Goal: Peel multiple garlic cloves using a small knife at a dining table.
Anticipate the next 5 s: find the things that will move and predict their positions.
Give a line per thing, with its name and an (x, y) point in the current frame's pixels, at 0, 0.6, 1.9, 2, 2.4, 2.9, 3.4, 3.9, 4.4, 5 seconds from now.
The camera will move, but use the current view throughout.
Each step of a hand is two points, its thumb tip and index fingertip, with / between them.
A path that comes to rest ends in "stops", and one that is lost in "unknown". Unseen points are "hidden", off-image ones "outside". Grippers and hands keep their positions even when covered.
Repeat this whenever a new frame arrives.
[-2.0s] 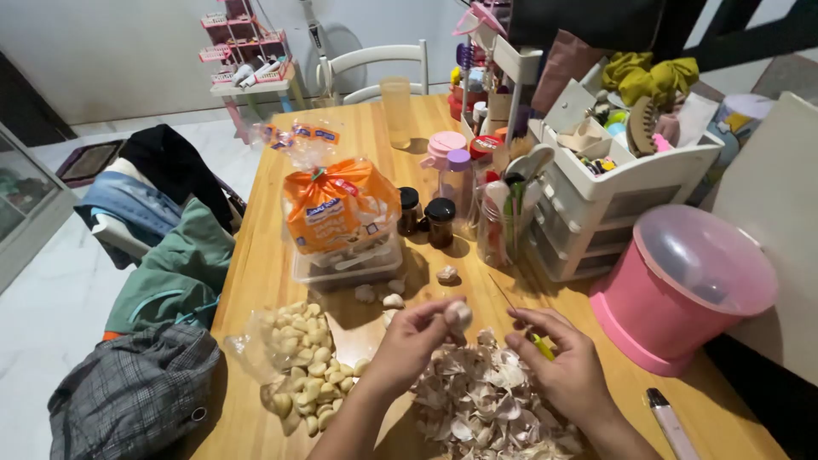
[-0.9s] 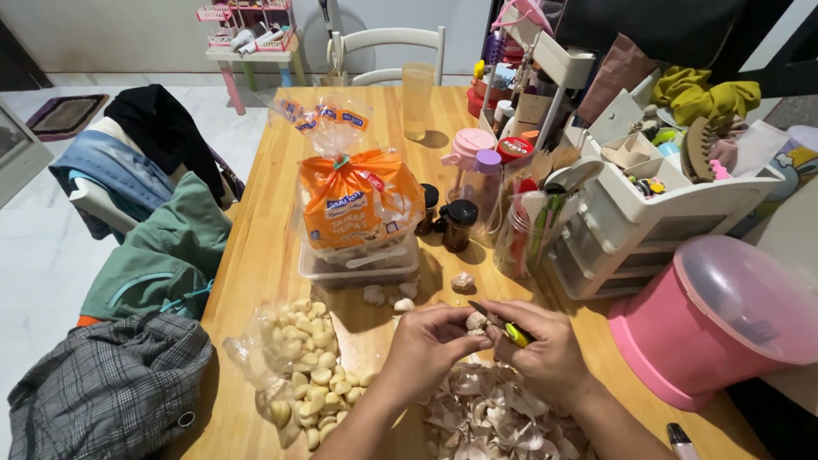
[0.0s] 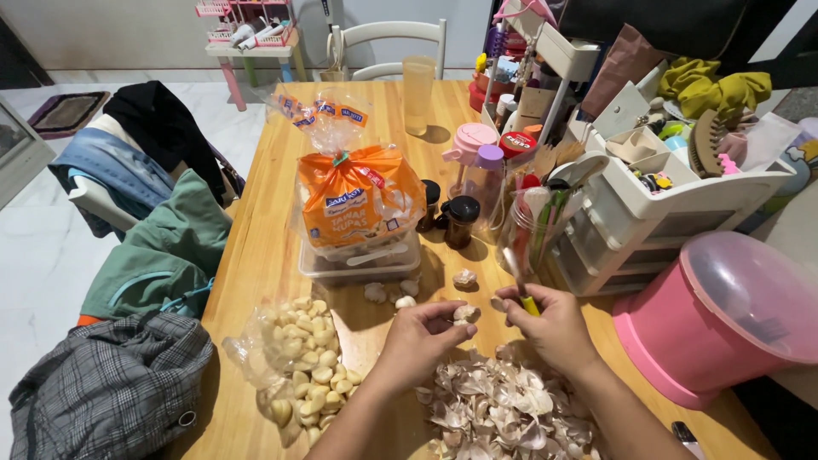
small knife with yellow-green handle: (523, 291) (508, 316) (511, 311) (513, 310) (517, 291) (493, 305) (500, 309) (507, 304) (537, 301) (523, 369)
partial garlic bulb: (465, 314) (471, 323) (456, 314) (452, 312) (432, 306) hidden hidden hidden hidden (442, 332)
pale garlic clove: hidden hidden hidden hidden hidden (469, 322) (464, 320) (449, 320) (446, 330) (460, 392)
unpeeled garlic clove: (498, 304) hidden (501, 337) stops
unpeeled garlic piece: hidden hidden (483, 303) (483, 303) (489, 300) (480, 320) (478, 316) (493, 336) (508, 357) (508, 357)
left hand: (472, 330)/(468, 310) (471, 338)/(469, 315) (466, 319)/(463, 308) (461, 315)/(460, 309) (436, 303)/(439, 301) (472, 325)/(474, 313) (468, 322)/(470, 319) (453, 321)/(447, 313) (440, 310)/(448, 291) (466, 403)/(463, 357)
right hand: (504, 304)/(498, 299) (486, 335)/(477, 308) (490, 314)/(486, 298) (495, 315)/(488, 297) (500, 307)/(493, 297) (485, 326)/(474, 315) (482, 326)/(474, 321) (504, 319)/(504, 311) (511, 303)/(513, 298) (510, 390)/(494, 364)

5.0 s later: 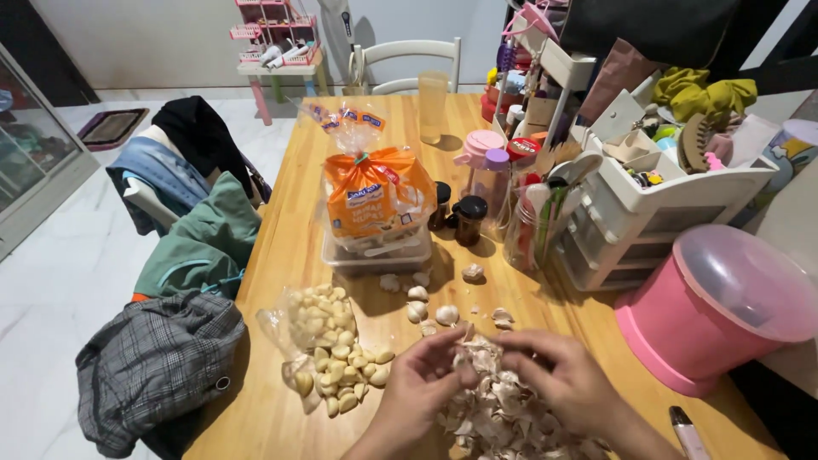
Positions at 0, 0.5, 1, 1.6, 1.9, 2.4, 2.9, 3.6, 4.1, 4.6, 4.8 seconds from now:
small knife with yellow-green handle: (523, 348) (507, 412) (499, 414) (502, 415) (497, 418) (494, 416) (494, 415) (495, 416) (510, 401) (508, 407) (510, 396)
pale garlic clove: (463, 362) (478, 395) (484, 404) (485, 404) (486, 406) (486, 404) (487, 399) (482, 406) stops
left hand: (468, 370)/(467, 332) (468, 409)/(479, 385) (481, 427)/(479, 399) (480, 430)/(477, 402) (483, 430)/(477, 404) (485, 429)/(480, 402) (487, 426)/(483, 402) (476, 420)/(475, 396) (481, 423)/(485, 391) (482, 424)/(479, 399) (486, 429)/(483, 404)
right hand: (508, 362)/(495, 341) (516, 429)/(506, 397) (509, 431)/(494, 388) (511, 428)/(495, 391) (508, 431)/(494, 395) (501, 429)/(495, 398) (505, 429)/(497, 406) (507, 428)/(495, 409) (523, 405)/(503, 394) (525, 416)/(508, 401) (528, 409)/(512, 391)

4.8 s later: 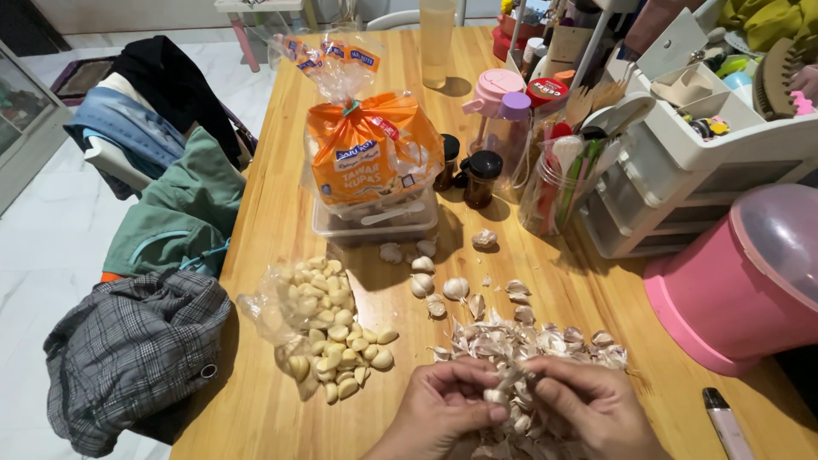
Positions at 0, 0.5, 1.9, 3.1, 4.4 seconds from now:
small knife with yellow-green handle: (524, 374) (518, 359) (516, 384) (517, 359) (509, 399)
pale garlic clove: (495, 395) (470, 372) (489, 386) (471, 365) (483, 380)
left hand: (497, 414)/(494, 386) (463, 382)/(462, 357) (480, 401)/(476, 367) (462, 373)/(465, 345) (477, 391)/(470, 373)
right hand: (544, 389)/(526, 369) (544, 377)/(531, 355) (534, 398)/(515, 378) (541, 378)/(527, 358) (517, 418)/(514, 381)

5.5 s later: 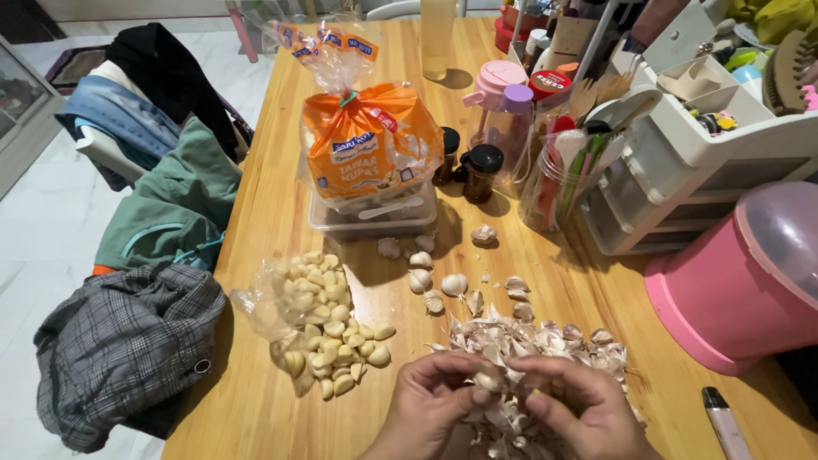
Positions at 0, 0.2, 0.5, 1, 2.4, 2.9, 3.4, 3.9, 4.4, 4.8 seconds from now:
small knife with yellow-green handle: (521, 390) (515, 399) (511, 396) (505, 395) (516, 352) (519, 350) (515, 359) (514, 359) (533, 354) (525, 388)
pale garlic clove: (488, 379) (489, 379) (489, 379) (487, 386) (475, 368) (476, 366) (481, 369) stops
left hand: (481, 392)/(478, 371) (473, 394)/(479, 371) (475, 394)/(479, 373) (489, 403)/(480, 368) (469, 385)/(473, 339) (471, 383)/(474, 342) (475, 386)/(476, 344) (480, 386)/(481, 348) stops
right hand: (530, 404)/(515, 368) (520, 415)/(505, 371) (521, 416)/(508, 382) (519, 409)/(506, 384) (538, 371)/(523, 352) (537, 369)/(520, 343) (537, 381)/(515, 355) (537, 382)/(518, 359) (539, 385)/(528, 334) (528, 398)/(513, 346)

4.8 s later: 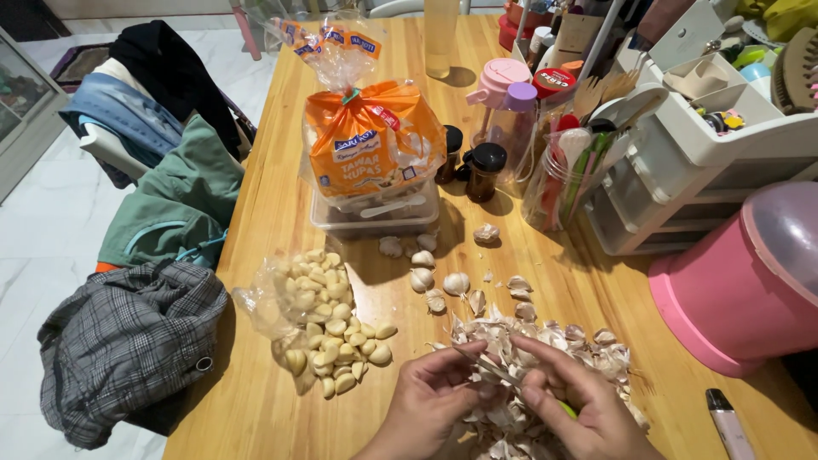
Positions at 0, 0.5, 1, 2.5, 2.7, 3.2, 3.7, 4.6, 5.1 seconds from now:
small knife with yellow-green handle: (527, 388) (511, 396) (514, 393) (513, 390) (511, 385) (513, 376) (507, 377) (526, 365) (529, 362)
pale garlic clove: (488, 371) (486, 372) (490, 372) (496, 374) (497, 381) (497, 381) (494, 385) (477, 365) (473, 365)
left hand: (478, 390)/(485, 347) (478, 381)/(483, 350) (484, 399)/(485, 360) (486, 393)/(490, 375) (489, 402)/(495, 380) (484, 398)/(492, 372) (493, 402)/(487, 378) (469, 369)/(480, 346) (467, 373)/(475, 353)
right hand: (530, 398)/(515, 345) (522, 414)/(514, 373) (523, 410)/(517, 368) (521, 407)/(507, 368) (527, 402)/(512, 370) (531, 396)/(509, 366) (524, 400)/(505, 372) (543, 384)/(528, 356) (538, 375)/(533, 331)

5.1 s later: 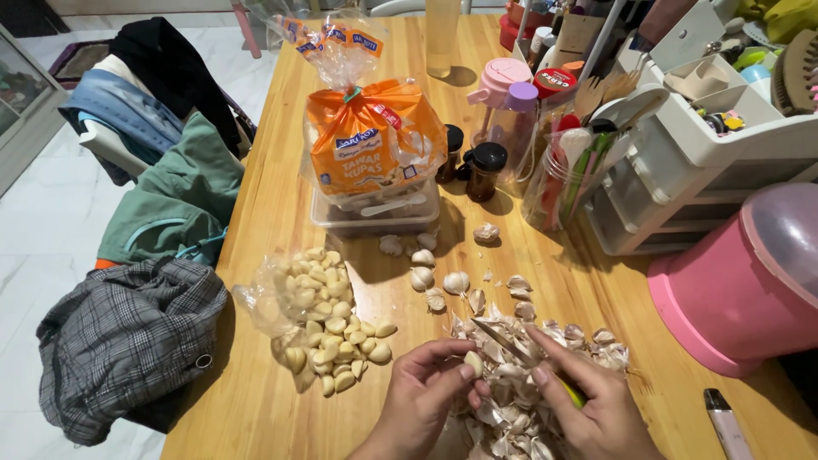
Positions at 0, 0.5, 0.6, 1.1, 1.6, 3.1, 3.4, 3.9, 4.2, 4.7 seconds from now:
small knife with yellow-green handle: (529, 362) (510, 395) (513, 393) (507, 391) (527, 357) (531, 368) (532, 364) (540, 368) stops
pale garlic clove: (473, 364) (498, 379) (500, 380) (498, 383) (470, 357) hidden hidden hidden hidden hidden
left hand: (467, 372)/(475, 352) (485, 402)/(487, 371) (486, 401)/(486, 373) (491, 404)/(490, 376) (459, 363)/(474, 342) (341, 345)/(346, 335) (355, 329)/(354, 315) (453, 432)/(458, 410) (454, 415)/(458, 402) (457, 451)/(471, 430)
right hand: (538, 374)/(533, 330) (522, 410)/(508, 369) (523, 407)/(509, 370) (521, 407)/(505, 376) (543, 374)/(528, 343) (537, 382)/(533, 356) (537, 379)/(533, 354) (545, 382)/(541, 356) stops

